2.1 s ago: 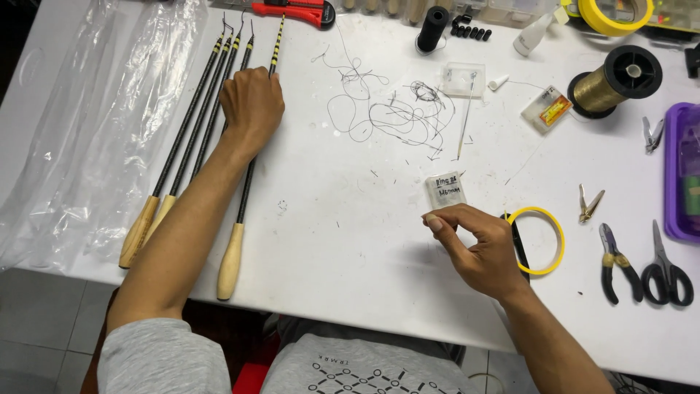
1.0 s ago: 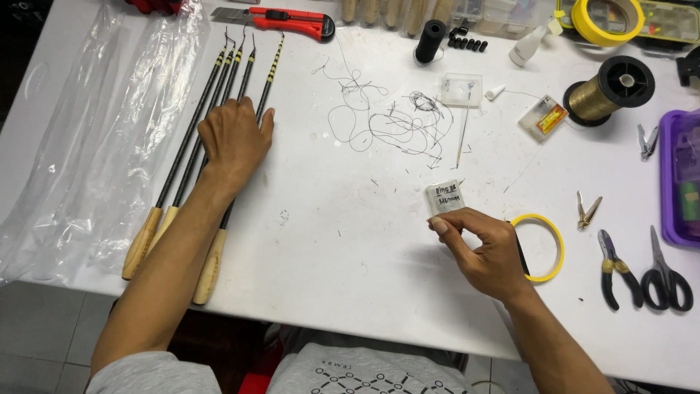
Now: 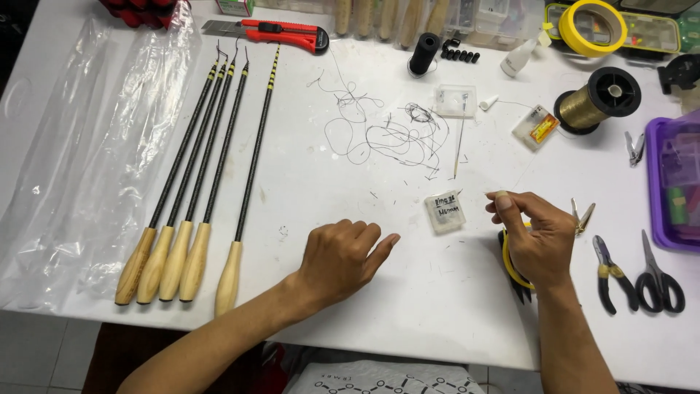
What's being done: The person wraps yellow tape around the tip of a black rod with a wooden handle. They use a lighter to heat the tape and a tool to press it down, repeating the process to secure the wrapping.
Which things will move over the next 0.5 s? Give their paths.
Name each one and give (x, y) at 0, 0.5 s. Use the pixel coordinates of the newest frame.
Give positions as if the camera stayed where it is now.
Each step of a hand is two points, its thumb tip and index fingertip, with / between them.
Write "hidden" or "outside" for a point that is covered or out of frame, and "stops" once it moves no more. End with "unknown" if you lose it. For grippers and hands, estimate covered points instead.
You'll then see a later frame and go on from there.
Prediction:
left hand: (394, 237)/(362, 253) (295, 216)/(282, 226)
right hand: (503, 197)/(491, 198) (512, 183)/(505, 184)

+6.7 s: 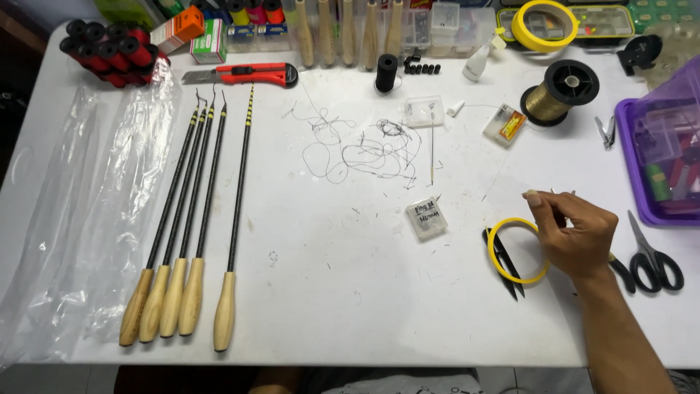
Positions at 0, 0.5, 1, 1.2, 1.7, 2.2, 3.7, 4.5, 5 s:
black telescopic rod with wooden handle and string tip: (208, 210) (208, 210) (208, 210) (208, 210) (208, 210) (211, 190) (339, 332) (394, 326) (401, 315)
thin yellow tape roll: (518, 251) (518, 251) (518, 251) (518, 251) (518, 251) (518, 251) (498, 232) (470, 213) (485, 201)
right hand: (534, 196)/(533, 206) (528, 197)/(528, 209) (528, 194)/(525, 197) (493, 259)/(495, 240) outside (495, 306)/(489, 287) (487, 270)/(509, 270) (455, 261)/(494, 256) (472, 242)/(509, 243)

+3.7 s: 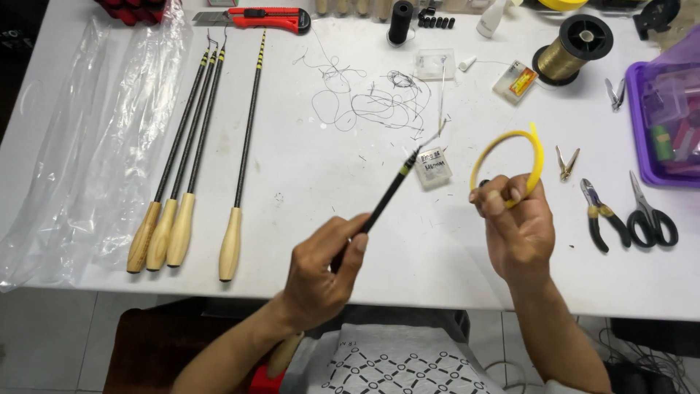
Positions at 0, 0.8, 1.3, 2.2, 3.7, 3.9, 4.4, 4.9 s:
black telescopic rod with wooden handle and string tip: (348, 250) (399, 253) (408, 239) (397, 242) (386, 229) (384, 226) (398, 239) (406, 244)
thin yellow tape roll: (506, 170) (481, 147) (496, 135) (488, 136) (487, 145) (491, 158) (519, 142) (527, 139)
left hand: (362, 239)/(370, 216) (408, 254)/(420, 230) (433, 226)/(441, 196) (444, 195)/(448, 196) (426, 179)/(435, 169) (419, 172)/(427, 159) (445, 200)/(456, 192) (446, 209)/(465, 177)
right hand: (494, 200)/(516, 201) (465, 187)/(504, 182) (483, 169)/(519, 169) (477, 166)/(510, 164) (518, 165)/(478, 165) (519, 176)/(491, 163) (495, 164)/(515, 168) (492, 167)/(525, 174)

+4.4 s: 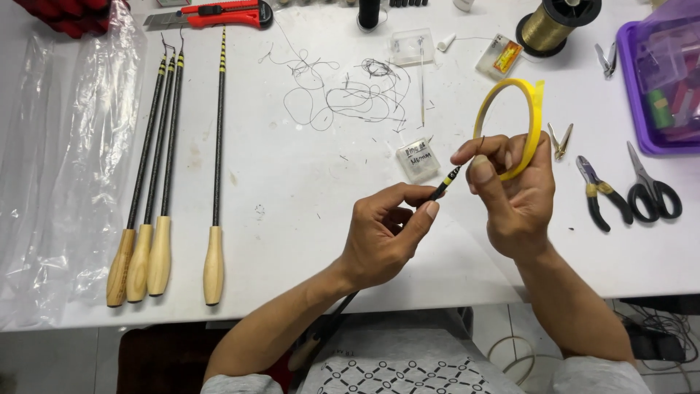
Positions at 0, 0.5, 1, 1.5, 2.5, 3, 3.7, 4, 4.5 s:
black telescopic rod with wooden handle and string tip: (386, 250) (395, 254) (395, 258) (391, 270) (300, 339) (293, 339) (312, 352) (322, 332) (321, 330)
thin yellow tape roll: (507, 130) (517, 128) (517, 128) (525, 132) (447, 182) (447, 180) (493, 170) (504, 174) (463, 235)
left hand: (433, 203)/(444, 193) (434, 213)/(451, 177) (436, 223)/(455, 187) (427, 244)/(452, 205) (295, 350)/(302, 326) (287, 349)/(293, 326) (394, 299)/(381, 256) (409, 235)/(410, 231) (407, 222)/(402, 208)
right hand: (483, 160)/(504, 162) (480, 164)/(516, 169) (487, 173)/(532, 164) (496, 180)/(539, 170) (409, 232)/(452, 229) (405, 230)/(449, 228) (442, 226)/(491, 226) (524, 207)/(504, 220) (477, 263)/(464, 242)

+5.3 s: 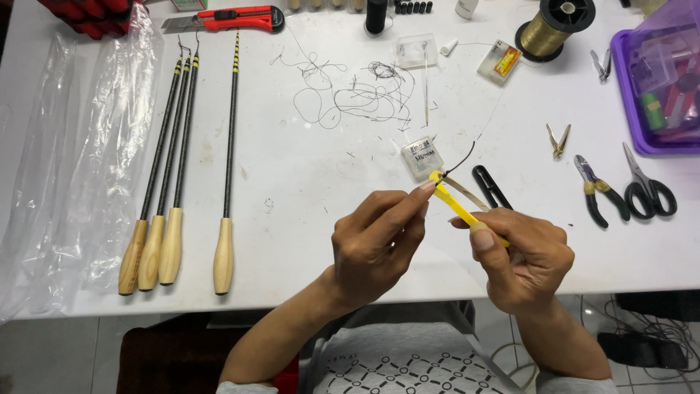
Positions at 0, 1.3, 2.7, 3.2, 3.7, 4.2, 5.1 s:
black telescopic rod with wooden handle and string tip: (339, 302) (334, 299) (336, 306) (328, 319) (332, 319) (337, 321) (358, 314)
thin yellow tape roll: (470, 210) (463, 185) (443, 203) (459, 211) (441, 219) (416, 240) (422, 248)
left hand: (419, 203)/(428, 187) (423, 200)/(439, 211) (450, 217)/(457, 202) (322, 340)/(316, 309) (331, 327)/(337, 319) (391, 292)/(392, 279) (416, 278)/(420, 262)
right hand: (480, 230)/(461, 216) (459, 200)/(463, 229) (464, 196)/(454, 191) (469, 192)/(463, 188) (463, 213)/(449, 205) (438, 250)/(427, 236) (449, 254)/(435, 245)

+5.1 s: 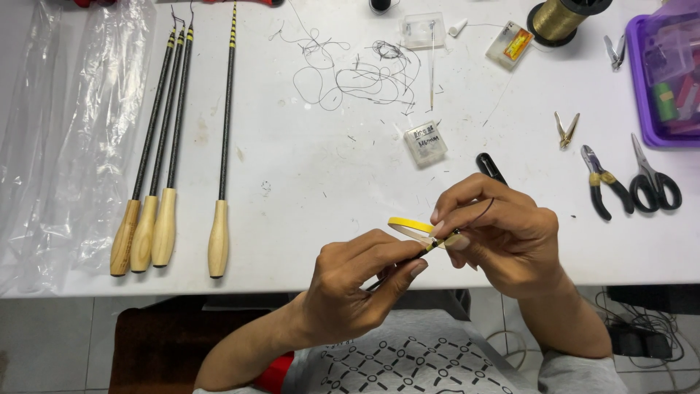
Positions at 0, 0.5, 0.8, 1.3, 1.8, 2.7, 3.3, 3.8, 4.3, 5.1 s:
black telescopic rod with wooden handle and string tip: (357, 299) (357, 298) (356, 297) (352, 297) (328, 308) (317, 296) (321, 294) (326, 293) stops
thin yellow tape roll: (424, 233) (424, 232) (425, 229) (436, 226) (438, 220) (426, 225) (435, 215) (440, 217) (438, 218) (441, 205)
black thread snips: (494, 178) (494, 178) (494, 178) (494, 178) (494, 178) (494, 178) (562, 133) (483, 160) (498, 157) (507, 185)
left hand: (418, 264)/(423, 247) (419, 262)/(423, 246) (418, 260)/(425, 244) (415, 265)/(406, 261) (420, 202)/(414, 213) (414, 210)/(412, 209) (419, 211)/(420, 206) (424, 212)/(424, 205) (426, 214)/(426, 208) (422, 213)/(422, 176)
right hand: (452, 240)/(438, 231) (450, 239)/(439, 229) (445, 235)/(441, 232) (467, 217)/(454, 211) (451, 221)/(443, 185) (488, 197)/(513, 162) (564, 153)/(536, 137) (460, 180)/(463, 158) (470, 177)/(477, 157) (458, 237)/(449, 224)

